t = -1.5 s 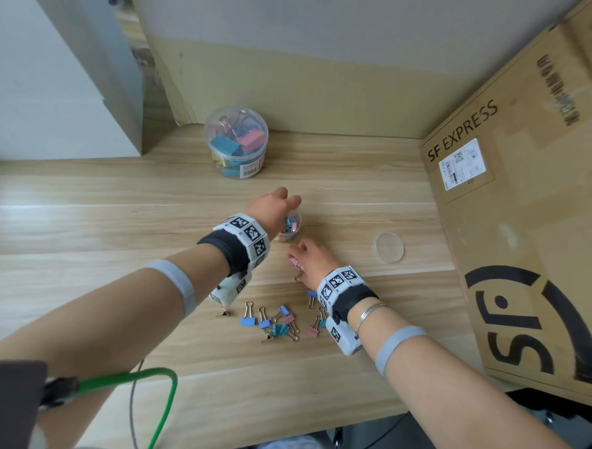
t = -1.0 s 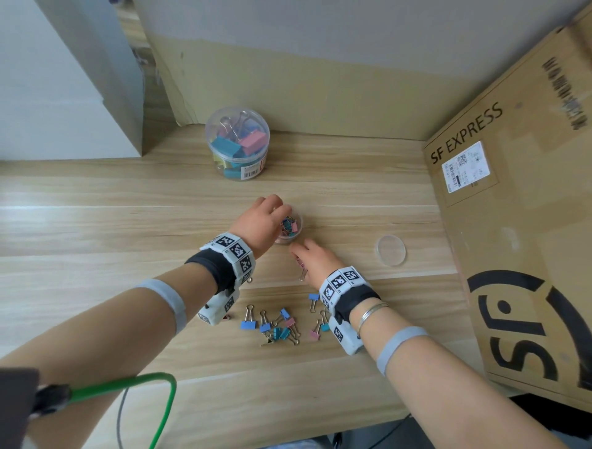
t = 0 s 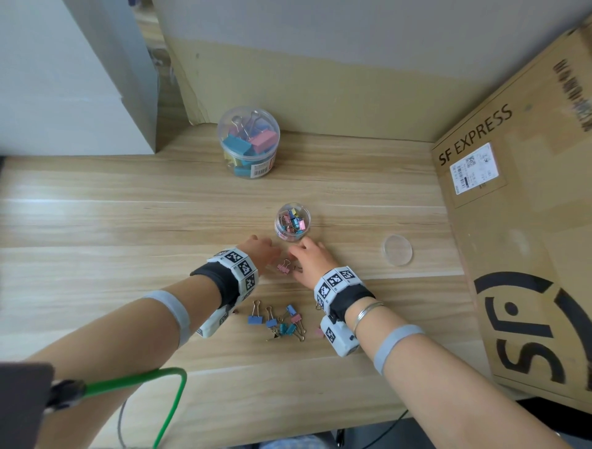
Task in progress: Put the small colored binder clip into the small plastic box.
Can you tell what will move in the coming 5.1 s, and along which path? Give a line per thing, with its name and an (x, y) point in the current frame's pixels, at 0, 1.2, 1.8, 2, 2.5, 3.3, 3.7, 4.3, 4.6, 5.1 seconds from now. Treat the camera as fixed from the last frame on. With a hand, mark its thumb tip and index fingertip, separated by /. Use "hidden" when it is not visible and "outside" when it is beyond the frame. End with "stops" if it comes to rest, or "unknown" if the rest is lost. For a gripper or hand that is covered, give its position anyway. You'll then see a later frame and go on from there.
small pink binder clip: (284, 268) (284, 268) (284, 268) (284, 268) (292, 296) (290, 295) (290, 295) (288, 268) (295, 252) hidden
small blue binder clip: (255, 318) (255, 318) (255, 318) (255, 318) (255, 318) (255, 318) (260, 320) (270, 288) (274, 272) hidden
small pink binder clip: (320, 332) (320, 332) (320, 332) (320, 332) (320, 332) (320, 332) (305, 334) hidden hidden hidden
small teal binder clip: (330, 325) (330, 325) (330, 325) (330, 325) (330, 325) (330, 325) (323, 312) (312, 293) (307, 283) (307, 278)
small blue binder clip: (314, 297) (314, 297) (314, 297) (314, 297) (314, 297) (314, 297) (314, 297) (303, 274) (287, 262) hidden
bunch of small colored binder clips: (288, 323) (288, 323) (288, 323) (288, 323) (288, 323) (288, 323) (283, 319) (290, 283) (288, 282) (285, 275)
left hand: (260, 264)/(273, 256) (272, 226)/(281, 213) (273, 257)/(271, 245) (261, 306)/(267, 271) (252, 291)/(262, 262) (259, 281)/(250, 279) (264, 293)/(261, 284) (275, 304)/(276, 300) (270, 308)/(277, 257) (275, 280)/(279, 257)
right hand: (293, 272)/(291, 254) (302, 268)/(304, 269) (300, 240)/(301, 237) (304, 305)/(297, 276) (293, 294)/(285, 289) (326, 298)/(336, 317) (300, 300)/(305, 314) (283, 310)/(276, 313) (291, 306)/(300, 256) (289, 286)/(286, 266)

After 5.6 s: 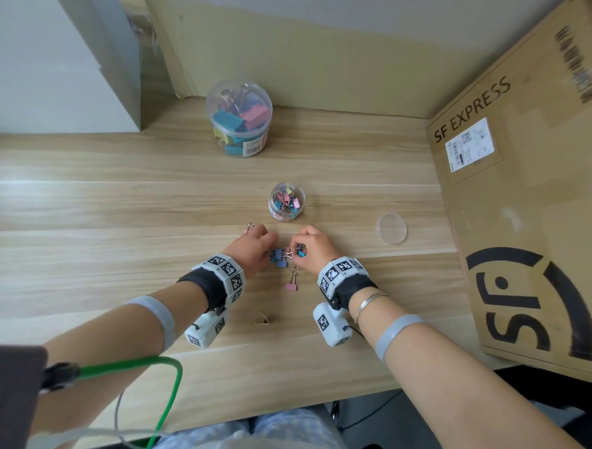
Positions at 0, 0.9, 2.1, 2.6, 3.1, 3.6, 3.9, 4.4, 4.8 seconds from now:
small blue binder clip: hidden hidden (261, 268) (261, 268) (276, 233) (292, 197) (292, 198) hidden hidden
small teal binder clip: (302, 252) (302, 265) (302, 265) (302, 265) (296, 264) (303, 257) (309, 241) (280, 193) hidden
small blue binder clip: hidden (285, 252) (310, 221) (291, 195) hidden hidden hidden hidden hidden
bunch of small colored binder clips: (280, 256) (274, 250) (291, 203) (287, 203) hidden hidden hidden hidden hidden
left hand: (267, 256)/(274, 239) (275, 256)/(275, 233) (287, 197)/(284, 186) (280, 256)/(275, 233) (285, 250)/(294, 239) (294, 196)/(292, 189) (281, 210)/(280, 210) (286, 276)/(296, 253) (297, 287)/(305, 270)
right hand: (295, 257)/(293, 256) (290, 255)/(289, 237) (304, 223)/(300, 219) (310, 211)/(310, 206) (296, 266)/(294, 246) (305, 260)/(300, 254) (315, 244)/(304, 240) (296, 216)/(291, 215) (306, 246)/(295, 239)

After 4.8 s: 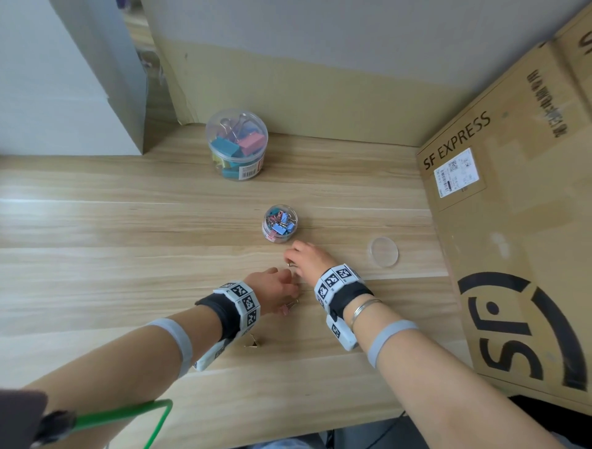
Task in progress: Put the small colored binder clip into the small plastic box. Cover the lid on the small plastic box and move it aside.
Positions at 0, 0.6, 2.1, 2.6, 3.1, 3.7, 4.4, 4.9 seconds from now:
round clear plastic lid: (383, 252) (383, 252) (383, 252) (383, 252) (369, 249) (278, 222) (286, 221) (286, 225)
small pink binder clip: (285, 309) (294, 300) hidden hidden hidden hidden hidden hidden
left hand: (288, 309)/(297, 291) (289, 302)/(293, 288) (277, 243)/(279, 210) (287, 245)/(274, 200) (284, 245)/(271, 206) (285, 243)/(274, 214) (290, 245)/(281, 214) (292, 252)/(285, 219)
right hand: (298, 268)/(288, 260) (289, 228)/(280, 223) (292, 264)/(290, 265) (325, 226)/(321, 216) (359, 260)/(368, 240) (277, 237)/(270, 205) (288, 246)/(273, 211) (277, 252)/(286, 214)

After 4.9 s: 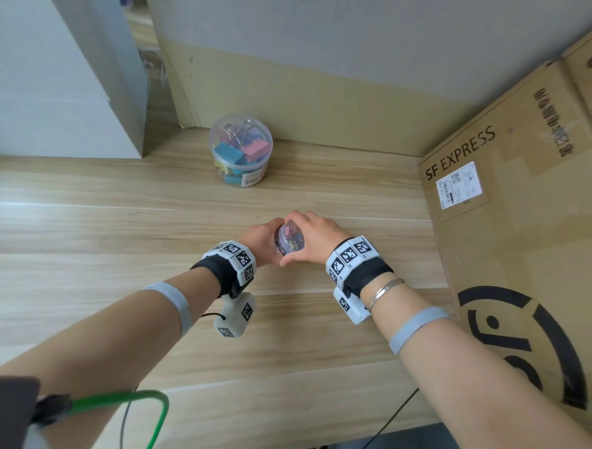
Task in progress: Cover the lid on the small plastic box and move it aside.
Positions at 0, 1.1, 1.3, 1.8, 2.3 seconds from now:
small clear plastic box: (290, 239) (289, 238) (288, 233) (297, 167) (292, 163)
round clear plastic lid: (291, 237) (291, 235) (291, 229) (302, 159) (295, 155)
left hand: (294, 263)/(288, 228) (295, 266)/(290, 234) (296, 255)/(289, 222) (276, 217)/(268, 198) (270, 206)/(270, 200)
right hand: (280, 263)/(289, 224) (281, 247)/(291, 220) (280, 235)/(288, 213) (292, 173)/(300, 149) (283, 168)/(294, 141)

